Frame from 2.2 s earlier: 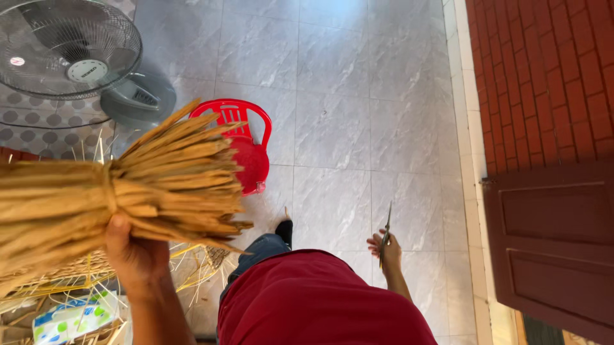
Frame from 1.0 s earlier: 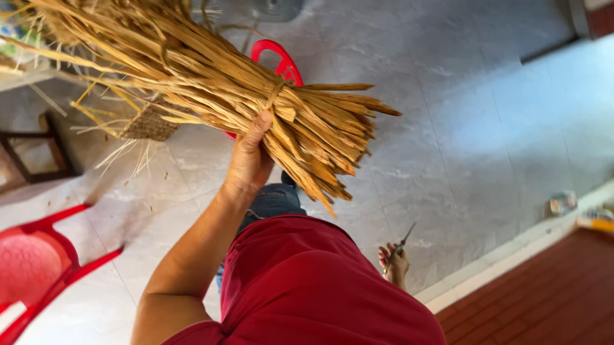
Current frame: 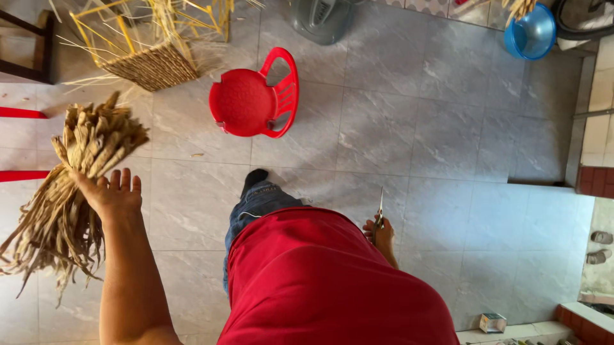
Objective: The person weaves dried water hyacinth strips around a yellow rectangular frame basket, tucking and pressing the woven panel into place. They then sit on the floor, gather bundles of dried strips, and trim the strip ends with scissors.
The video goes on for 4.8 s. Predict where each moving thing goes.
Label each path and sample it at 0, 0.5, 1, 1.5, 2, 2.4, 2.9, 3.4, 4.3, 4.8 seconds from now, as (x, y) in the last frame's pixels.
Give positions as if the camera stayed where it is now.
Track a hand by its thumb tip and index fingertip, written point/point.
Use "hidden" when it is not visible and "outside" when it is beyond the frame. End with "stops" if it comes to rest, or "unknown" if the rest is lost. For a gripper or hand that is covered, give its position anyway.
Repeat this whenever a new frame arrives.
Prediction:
small tied bundle of dried hyacinth strips: (75, 187) (147, 202) stops
metal scissors: (379, 217) (393, 200) (407, 183) (440, 147) (412, 108) (390, 68) (405, 72) (412, 65) (406, 57) (395, 64)
left hand: (71, 167)/(103, 162) (447, 315)/(460, 255) (560, 199)/(592, 168) (426, 113)/(441, 86) (294, 112)/(290, 105) (306, 75)/(304, 68) (293, 87)/(292, 81) (287, 86)/(285, 80) (279, 106)/(278, 102) (271, 110)/(269, 106)
right hand: (364, 213)/(373, 209) (375, 209)/(382, 204) (389, 166)/(394, 162) (427, 149)/(432, 147) (404, 114)/(407, 103) (387, 83)/(389, 63) (398, 87)/(399, 70) (403, 79)/(406, 63) (399, 72)/(401, 54) (387, 75)/(389, 59)

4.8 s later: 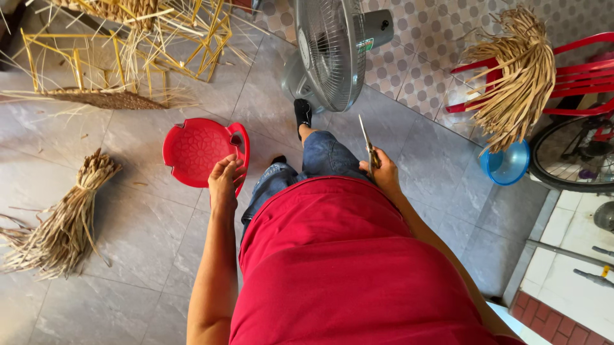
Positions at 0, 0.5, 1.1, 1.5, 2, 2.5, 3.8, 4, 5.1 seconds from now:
metal scissors: (370, 151) (358, 154) (352, 170) (368, 204) (388, 214) (419, 212) (420, 245) (428, 240) (434, 140)
flared tied bundle of dried hyacinth strips: (518, 81) (518, 81) (518, 81) (518, 81) (518, 81) (518, 81) (479, 94) (482, 93) (462, 90)
left hand: (234, 159)/(235, 153) (229, 158)/(230, 152) (228, 132)/(231, 126) (278, 119)/(281, 117) (325, 124)/(324, 124) (384, 105)/(379, 107) (446, 80)/(416, 70) (442, 85)/(421, 76) (404, 106)/(391, 113)
right hand: (359, 160)/(367, 144) (346, 160)/(354, 146) (339, 169)/(350, 164) (357, 201)/(366, 199) (381, 205)/(385, 205) (412, 203)/(413, 204) (419, 249)/(419, 249) (425, 243)/(426, 243) (428, 136)/(431, 138)

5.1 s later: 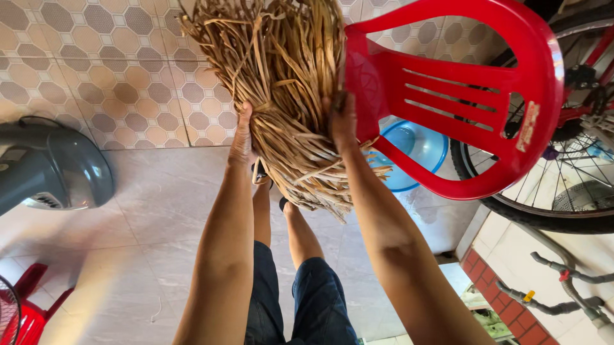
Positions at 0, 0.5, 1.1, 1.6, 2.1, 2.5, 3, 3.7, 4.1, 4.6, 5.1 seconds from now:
metal scissors: (340, 98) (294, 157) (270, 160) (236, 164) (167, 285) (152, 332) outside outside outside (67, 340) (182, 207)
flared tied bundle of dried hyacinth strips: (302, 72) (242, 123) (253, 119) (170, 230) outside outside outside outside outside (39, 332) (40, 326)
long curved bundle of dried hyacinth strips: (269, 134) (232, 168) (279, 156) (240, 206) (213, 298) (218, 332) outside outside outside outside outside
left hand: (244, 105)/(252, 95) (223, 173)/(247, 160) (288, 201)/(289, 161) (259, 235)/(246, 193) (229, 316)/(208, 277) (222, 339)/(206, 305) outside/(191, 332) outside outside (137, 322)/(154, 302) (200, 304)/(201, 296)
right hand: (326, 97)/(336, 94) (283, 152)/(283, 138) (329, 107)/(316, 87) (225, 178)/(209, 173) (175, 297)/(160, 293) (165, 344)/(153, 339) outside outside outside (73, 342)/(55, 340) (189, 221)/(192, 209)

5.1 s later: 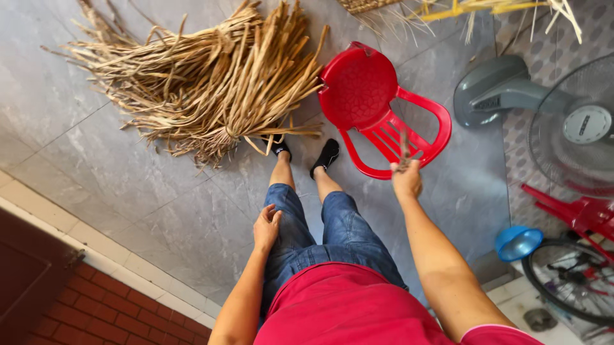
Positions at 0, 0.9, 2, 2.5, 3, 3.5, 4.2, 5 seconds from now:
metal scissors: (404, 153) (403, 175) hidden (348, 161) (325, 135) (361, 128) (361, 71) (412, 69)
flared tied bundle of dried hyacinth strips: (251, 91) (251, 91) (251, 91) (251, 91) (251, 91) (251, 91) (251, 91) (237, 50)
small red plastic chair: (369, 101) (374, 121) (330, 206) (333, 178) stops
left hand: (279, 211)/(272, 205) (257, 214)/(255, 203) (227, 194)/(227, 183) (263, 178)/(262, 172) (294, 160)/(292, 151) (312, 167)/(312, 151) (338, 102)/(340, 94) (211, 91)/(225, 81)
right hand: (390, 162)/(406, 161) (388, 178)/(400, 181) (320, 260)/(314, 267) (337, 162)/(347, 149) (322, 148)/(319, 133) (351, 143)/(348, 119) (351, 84)/(347, 63) (397, 85)/(400, 60)

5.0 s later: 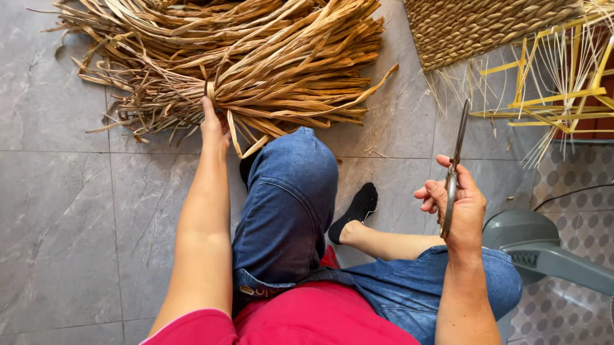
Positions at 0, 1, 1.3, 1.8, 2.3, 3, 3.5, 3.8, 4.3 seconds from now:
metal scissors: (453, 172) (454, 112) (442, 93) (432, 101) (446, 89) (413, 85) (425, 95) (409, 97) (434, 100)
flared tied bundle of dried hyacinth strips: (254, 81) (338, 12) (370, 82) (363, 69) (365, 90) (348, 75) (358, 82) (351, 74) (359, 85)
left hand: (201, 89)/(223, 96) (344, 0)/outside (377, 88)/(396, 49) (384, 99)/(388, 69) (388, 108)/(397, 93) (367, 84)/(376, 55) (373, 111)/(382, 78) (383, 86)/(383, 68) (384, 113)/(398, 82)
right hand: (429, 183)/(440, 158) (416, 120)/(438, 98) (427, 82)/(443, 57) (404, 107)/(423, 74) (397, 98)/(433, 80) (370, 99)/(407, 84) (391, 94)/(417, 82) (392, 88)/(402, 74) (400, 93)/(423, 91)

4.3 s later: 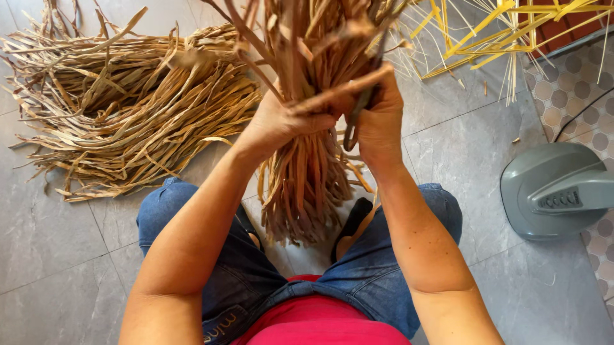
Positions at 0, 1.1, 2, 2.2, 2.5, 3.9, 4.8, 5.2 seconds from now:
metal scissors: (368, 84) (430, 62) (468, 49) (385, 96) (411, 67) (366, 88) (324, 132) (373, 98)
flared tied bundle of dried hyacinth strips: (305, 101) (288, 94) (262, 88) (248, 83) (257, 90) (289, 86) (257, 83) (252, 85)
left hand: (328, 117)/(327, 85) (309, 107)/(306, 85) (272, 81)/(268, 68) (254, 65)/(250, 55) (267, 91)/(263, 69) (307, 93)/(306, 71) (269, 80)/(267, 69) (265, 79)/(258, 62)
right hand: (334, 93)/(354, 81) (395, 64)/(399, 55) (467, 78)/(435, 72) (368, 132)/(364, 125) (373, 73)/(377, 76) (359, 94)/(364, 89) (311, 144)/(319, 134) (340, 126)/(347, 113)

